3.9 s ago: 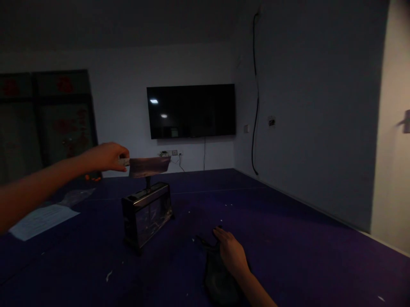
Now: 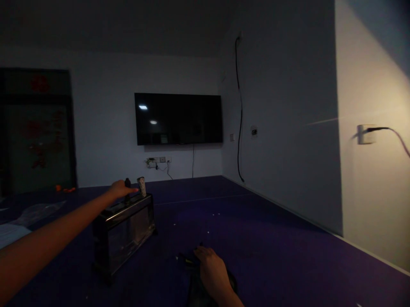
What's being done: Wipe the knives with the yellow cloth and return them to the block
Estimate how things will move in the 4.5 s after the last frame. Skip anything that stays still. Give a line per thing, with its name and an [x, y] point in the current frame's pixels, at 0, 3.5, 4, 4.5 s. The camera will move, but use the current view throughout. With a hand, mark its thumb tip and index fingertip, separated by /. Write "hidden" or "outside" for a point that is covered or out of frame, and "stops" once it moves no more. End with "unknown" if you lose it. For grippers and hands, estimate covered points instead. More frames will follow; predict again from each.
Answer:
yellow and dark gray cloth: [201, 285] [172, 283] [177, 289] [178, 290]
right hand: [205, 264]/[192, 254] [172, 271]/[172, 273] [172, 279]/[170, 282] [171, 283]/[173, 284]

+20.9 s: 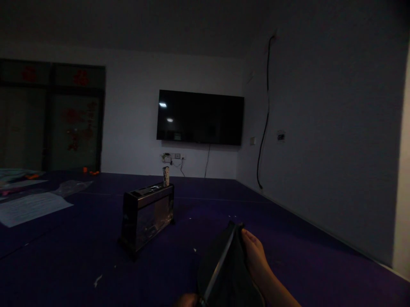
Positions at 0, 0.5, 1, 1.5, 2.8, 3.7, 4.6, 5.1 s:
honing steel with black handle: hidden hidden [191, 250] [189, 242] [197, 249] [195, 246] [199, 250] [195, 246]
yellow and dark gray cloth: [229, 271] [227, 273] [205, 276] [201, 277] stops
right hand: [238, 231]/[237, 234] [232, 232]/[231, 240] [203, 277]/[198, 270] [205, 278]/[199, 267] [199, 281]/[190, 268] [200, 282]/[192, 269] [199, 284]/[191, 270] [200, 282]/[188, 278]

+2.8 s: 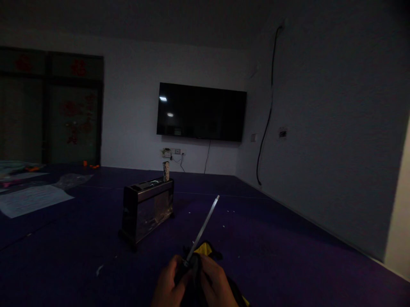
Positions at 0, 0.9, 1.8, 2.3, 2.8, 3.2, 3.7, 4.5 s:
left hand: [189, 271]/[184, 260] [189, 269]/[187, 262] [189, 273]/[188, 262] [189, 267]/[187, 262] [190, 272]/[187, 261] [190, 272]/[188, 265] [189, 267]/[187, 261] [193, 272]/[188, 273]
right hand: [198, 272]/[189, 260] [199, 273]/[190, 261] [198, 275]/[190, 262] [198, 273]/[187, 269] [200, 274]/[190, 266] [198, 271]/[188, 272] [198, 273]/[188, 276] [202, 270]/[192, 278]

